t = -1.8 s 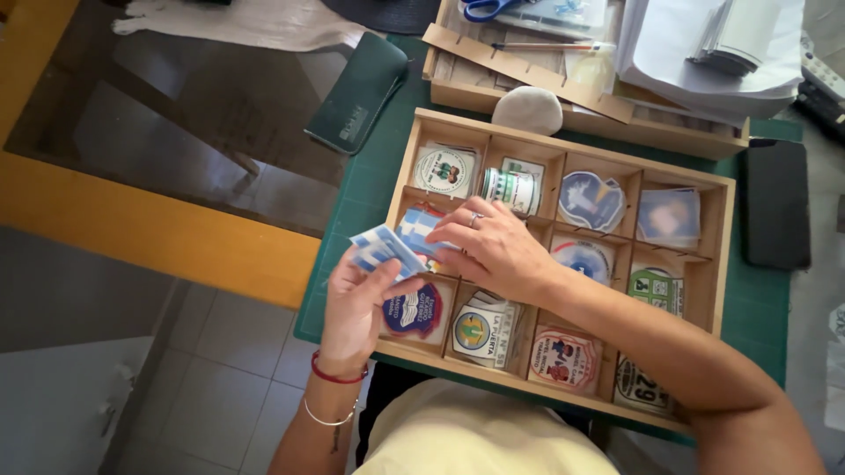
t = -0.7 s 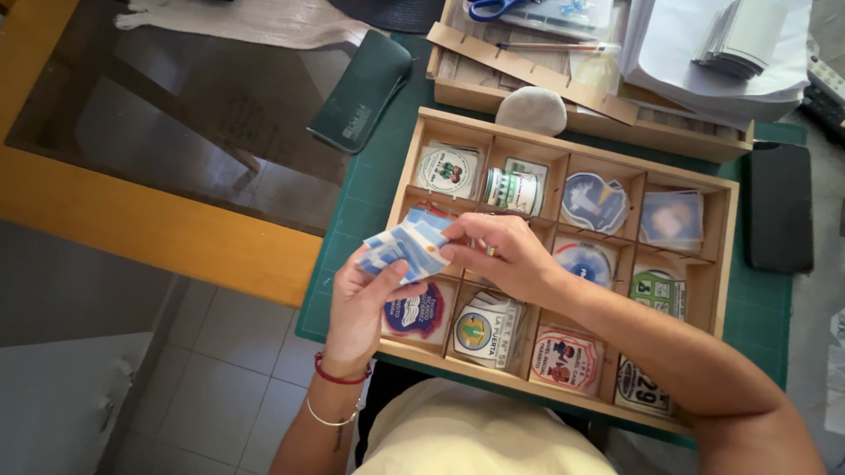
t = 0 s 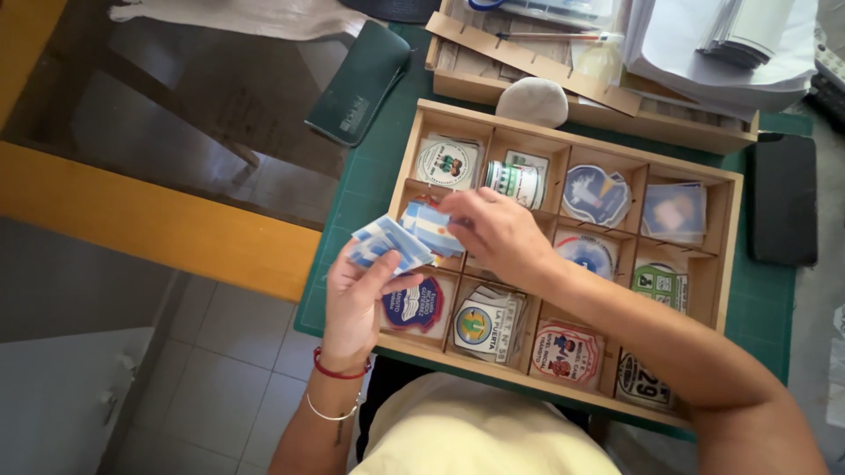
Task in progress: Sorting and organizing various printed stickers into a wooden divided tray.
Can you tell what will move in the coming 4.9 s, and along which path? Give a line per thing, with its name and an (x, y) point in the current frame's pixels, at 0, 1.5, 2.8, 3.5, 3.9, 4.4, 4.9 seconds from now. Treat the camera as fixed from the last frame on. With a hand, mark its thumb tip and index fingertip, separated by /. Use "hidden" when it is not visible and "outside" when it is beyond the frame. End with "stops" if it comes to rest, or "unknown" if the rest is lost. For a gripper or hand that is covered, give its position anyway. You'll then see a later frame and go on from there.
right hand: (449, 224)/(442, 212) (438, 248)/(443, 253) (458, 242)/(454, 241) (439, 251)/(431, 254) (449, 228)/(442, 230) (443, 230)/(441, 224) (448, 243)/(452, 241)

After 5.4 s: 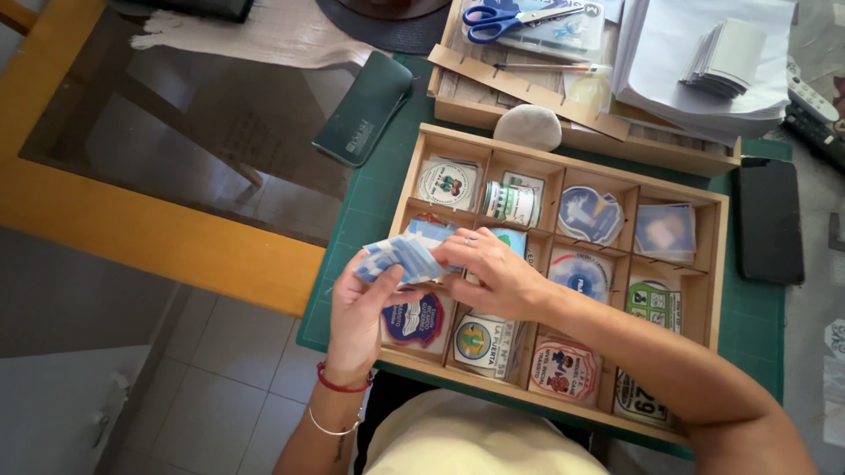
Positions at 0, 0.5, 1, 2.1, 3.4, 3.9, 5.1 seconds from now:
right hand: (443, 280)/(436, 272) (451, 248)/(442, 249) (447, 250)/(442, 248) (443, 254)/(447, 258) (441, 268)/(435, 253) (442, 259)/(442, 264) (448, 251)/(438, 250)

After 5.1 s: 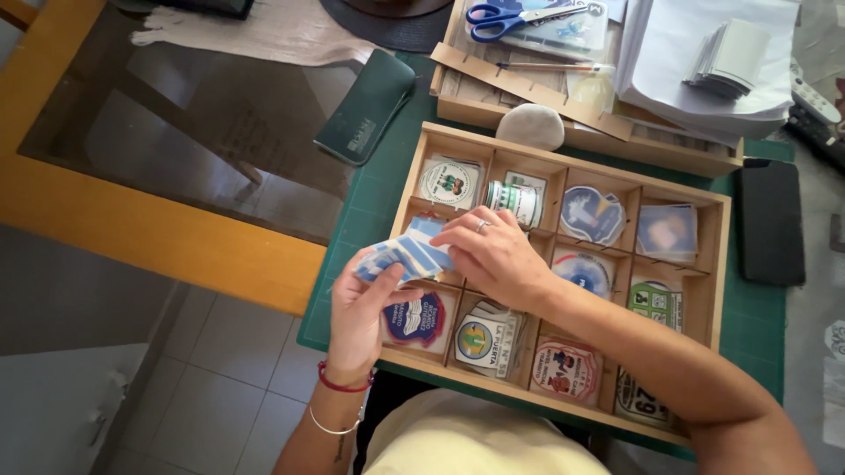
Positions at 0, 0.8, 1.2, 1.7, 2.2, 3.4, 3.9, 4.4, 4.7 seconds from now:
blue and white flag sticker: hidden (432, 244) (444, 232) (432, 232) hidden hidden hidden hidden hidden
right hand: (450, 251)/(439, 250) (438, 273)/(455, 267) (460, 230)/(452, 230) (454, 261)/(445, 257) (445, 261)/(433, 255) (456, 249)/(431, 226) (433, 275)/(438, 259) (442, 274)/(424, 258) (438, 273)/(432, 273)

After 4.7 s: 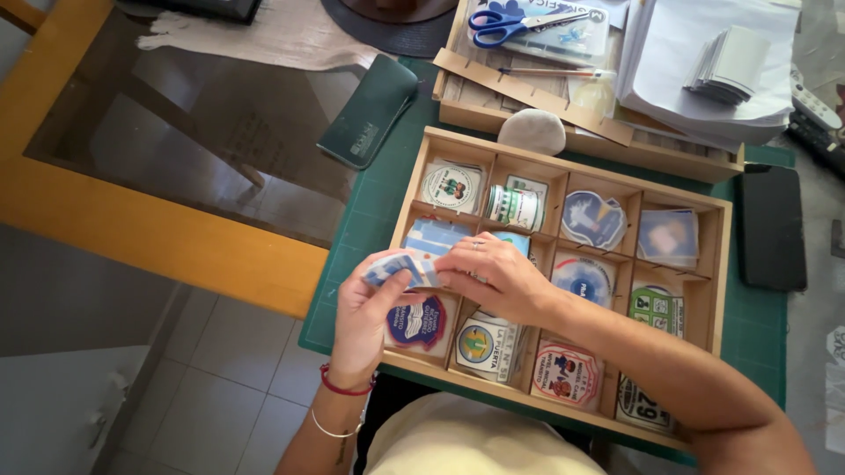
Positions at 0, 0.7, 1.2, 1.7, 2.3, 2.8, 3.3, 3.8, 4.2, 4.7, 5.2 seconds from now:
stack of blue and white flag stickers: (399, 270) (394, 270) (391, 268) (394, 267) (403, 272) (413, 274) (417, 274) (417, 273) (418, 273) (413, 270) (408, 268)
blue and white flag sticker: hidden (440, 254) (432, 247) (433, 244) (432, 238) (432, 238) (432, 238) (432, 238) (432, 238) hidden hidden
left hand: (409, 271)/(407, 250) (410, 272)/(409, 249) (400, 267)/(401, 243) (402, 270)/(403, 243) (414, 274)/(411, 250) (424, 280)/(428, 254) (427, 279)/(432, 257) (420, 275)/(422, 270) (420, 277)/(421, 265) (416, 276)/(419, 258) (406, 271)/(408, 258)
right hand: (439, 277)/(432, 277) (451, 254)/(447, 250) (449, 251)/(437, 241) (456, 263)/(441, 254) (433, 282)/(424, 272) (434, 279)/(430, 277) (439, 277)/(443, 273) (442, 270)/(429, 273) (443, 272)/(427, 271) (444, 266)/(436, 262) (451, 244)/(443, 230)

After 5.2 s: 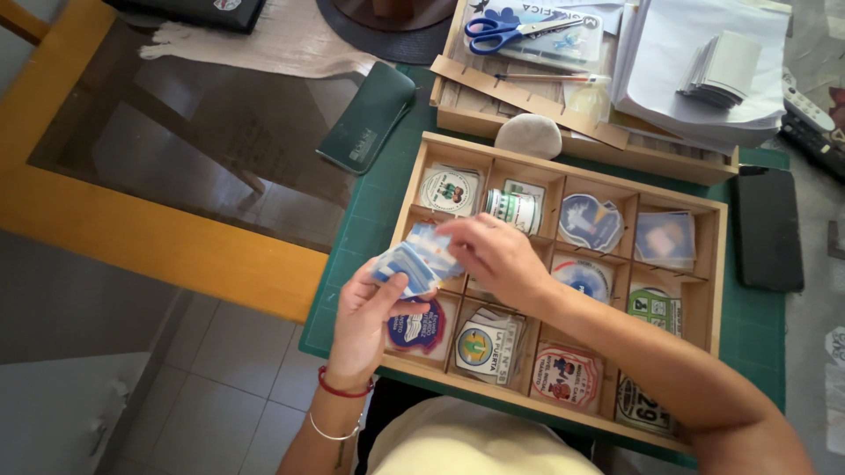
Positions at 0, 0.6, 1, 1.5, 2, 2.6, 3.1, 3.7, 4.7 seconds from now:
right hand: (450, 246)/(442, 233) (443, 269)/(451, 269) (439, 268)/(433, 273) (436, 269)/(429, 284) (435, 278)/(436, 278) (452, 244)/(453, 241) (444, 266)/(448, 253) (443, 268)/(435, 269) (443, 258)/(456, 253)

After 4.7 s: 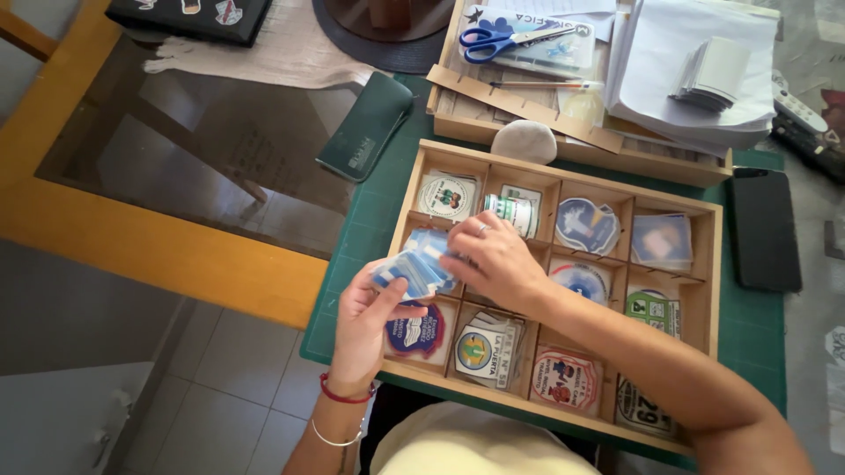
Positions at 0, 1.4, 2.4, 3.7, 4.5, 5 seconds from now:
blue and white flag sticker: hidden (437, 261) (428, 246) (431, 241) hidden hidden
right hand: (442, 263)/(454, 257) (435, 281)/(449, 283) (439, 274)/(442, 271) (442, 268)/(439, 276) (449, 260)/(439, 255) (441, 268)/(451, 270)

